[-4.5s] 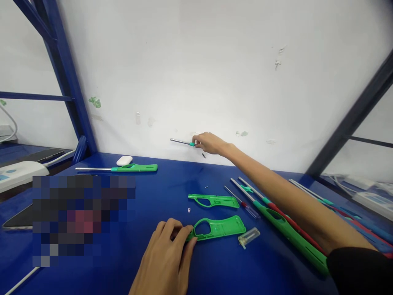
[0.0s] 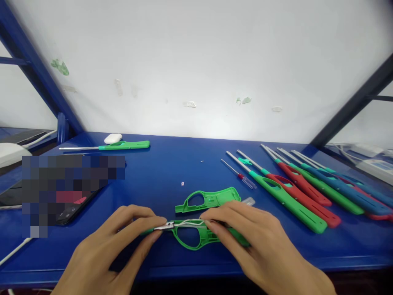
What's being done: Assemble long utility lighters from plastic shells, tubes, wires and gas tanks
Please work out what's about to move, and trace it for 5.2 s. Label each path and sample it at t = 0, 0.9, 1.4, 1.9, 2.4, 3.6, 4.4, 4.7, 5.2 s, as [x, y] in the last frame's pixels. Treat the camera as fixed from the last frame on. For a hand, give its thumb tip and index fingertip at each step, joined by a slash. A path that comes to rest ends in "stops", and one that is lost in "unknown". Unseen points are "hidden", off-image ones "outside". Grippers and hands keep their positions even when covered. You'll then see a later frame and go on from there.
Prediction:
green plastic shell half with slot: [204, 233] [199, 232] [203, 231] [202, 231] [202, 232] [209, 228] [208, 228] [208, 226] [212, 230]
metal tube with teal collar and wires: [141, 231] [133, 226] [133, 227] [131, 227] [131, 227] [132, 227] [132, 230] [133, 228] hidden
teal plastic trigger: [246, 162] [246, 162] [246, 162] [246, 162] [246, 162] [246, 162] [246, 162] [244, 160] [220, 214]
right hand: [209, 224]/[201, 223] [207, 229]/[195, 227] [212, 227]/[210, 233] [212, 224]/[209, 231] [213, 228]/[209, 231] [252, 208]/[244, 201] [261, 157]/[257, 160] [239, 162]/[241, 158] [219, 205]/[217, 206]

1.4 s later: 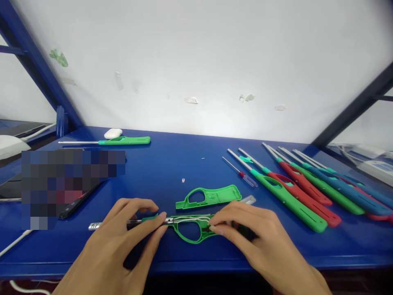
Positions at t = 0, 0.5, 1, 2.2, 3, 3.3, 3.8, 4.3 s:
green plastic shell half with slot: [204, 228] [203, 228] [203, 228] [210, 225] [208, 225] [208, 223] [213, 227] [208, 227]
teal plastic trigger: [246, 160] [246, 160] [246, 160] [246, 160] [246, 160] [246, 158] [222, 211] hidden
left hand: [164, 227]/[167, 221] [171, 216]/[168, 226] [168, 216]/[167, 226] [159, 225]/[168, 214] [158, 214]/[164, 204] [157, 212]/[162, 202] unknown
right hand: [213, 224]/[210, 230] [213, 220]/[209, 228] [213, 225]/[210, 228] [252, 206]/[244, 199] [263, 155]/[258, 159] [240, 160]/[242, 156] [221, 202]/[218, 203] [213, 218]/[212, 222]

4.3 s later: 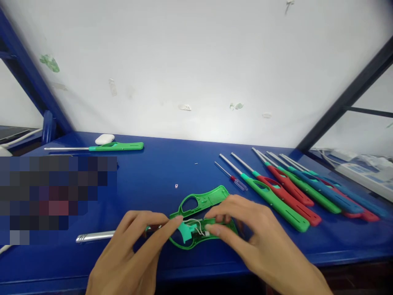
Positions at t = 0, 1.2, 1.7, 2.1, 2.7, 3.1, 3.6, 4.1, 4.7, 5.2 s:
right hand: [205, 223]/[204, 227] [200, 237]/[198, 236] [200, 232]/[202, 240] [202, 229]/[204, 234] [203, 228]/[208, 240] [205, 231]/[208, 248] [216, 229]/[210, 252] [216, 228]/[220, 252] [213, 230]/[211, 245] [210, 231]/[207, 243]

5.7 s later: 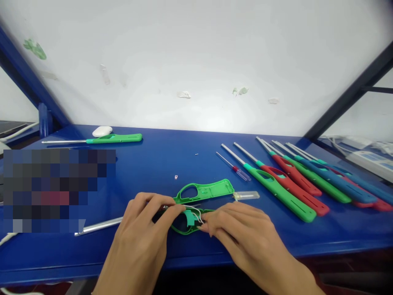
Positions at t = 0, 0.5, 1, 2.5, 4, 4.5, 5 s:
green plastic shell half with slot: [198, 221] [199, 224] [198, 224] [200, 226] [202, 230] stops
metal tube with teal collar and wires: [119, 221] [119, 223] [118, 223] [105, 234] [116, 229] stops
teal plastic trigger: [191, 217] [190, 220] [189, 221] [192, 223] stops
left hand: [159, 211]/[182, 208] [168, 222]/[186, 211] [176, 231]/[189, 216] [171, 210]/[179, 214] [160, 219]/[186, 220] [161, 219]/[185, 222] [164, 219]/[186, 219]
right hand: [211, 221]/[208, 235] [201, 226]/[201, 227] [204, 237]/[196, 230] [217, 226]/[204, 233] [217, 230]/[196, 218] [208, 216]/[206, 224] [204, 213]/[198, 210]

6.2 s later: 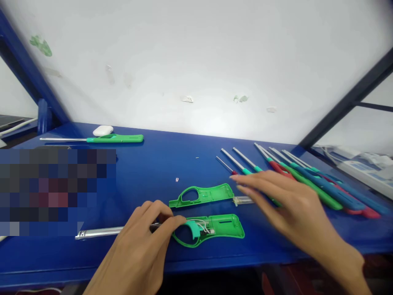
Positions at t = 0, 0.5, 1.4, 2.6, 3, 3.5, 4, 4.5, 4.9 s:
metal tube with teal collar and wires: [120, 230] [89, 235] stops
clear gas tank: [244, 200] [249, 192] [184, 168] [212, 179] [202, 185] [207, 184] [207, 184] [199, 191] [198, 195]
small pink-white clip: [177, 179] [177, 179] [176, 179] [182, 183] [176, 183] [183, 189] [183, 190] [184, 199] [182, 203]
left hand: [162, 227]/[183, 221] [162, 207]/[174, 195] [150, 185]/[162, 178] [172, 187]/[176, 190] [170, 186]/[170, 194] [171, 189]/[177, 197] [172, 190]/[176, 199] [178, 194]/[179, 213] [172, 197]/[174, 217]
right hand: [242, 192]/[229, 183] [246, 194]/[241, 194] [175, 179]/[179, 179] [200, 195]/[177, 190] [194, 179]/[176, 190] [189, 184]/[182, 191] [191, 183]/[182, 186] [190, 192]/[181, 190] [192, 198]/[184, 191]

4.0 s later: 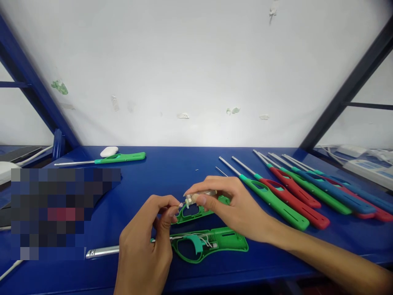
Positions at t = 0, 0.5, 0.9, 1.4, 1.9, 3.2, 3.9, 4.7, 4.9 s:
metal tube with teal collar and wires: [114, 249] [114, 249] [114, 249] [114, 249] [114, 249] [134, 245] [132, 249] [139, 242] [138, 245]
clear gas tank: [201, 197] [194, 205] [194, 208] [203, 211] [202, 214] [230, 233] [228, 233] stops
small pink-white clip: [181, 205] [181, 213] [180, 217] [180, 209] [181, 212] hidden hidden hidden hidden
left hand: [172, 204]/[177, 214] [177, 208]/[179, 228] [171, 212]/[175, 232] [169, 209]/[173, 217] [166, 210]/[173, 215] [195, 225]/[205, 240] [184, 234]/[202, 239] [179, 242]/[204, 232] [178, 246]/[205, 234]
right hand: [188, 197]/[181, 201] [188, 206]/[179, 205] [190, 211]/[181, 205] [192, 211]/[185, 204] [190, 216]/[183, 222] [231, 231]/[216, 234] [228, 234]/[216, 233] stops

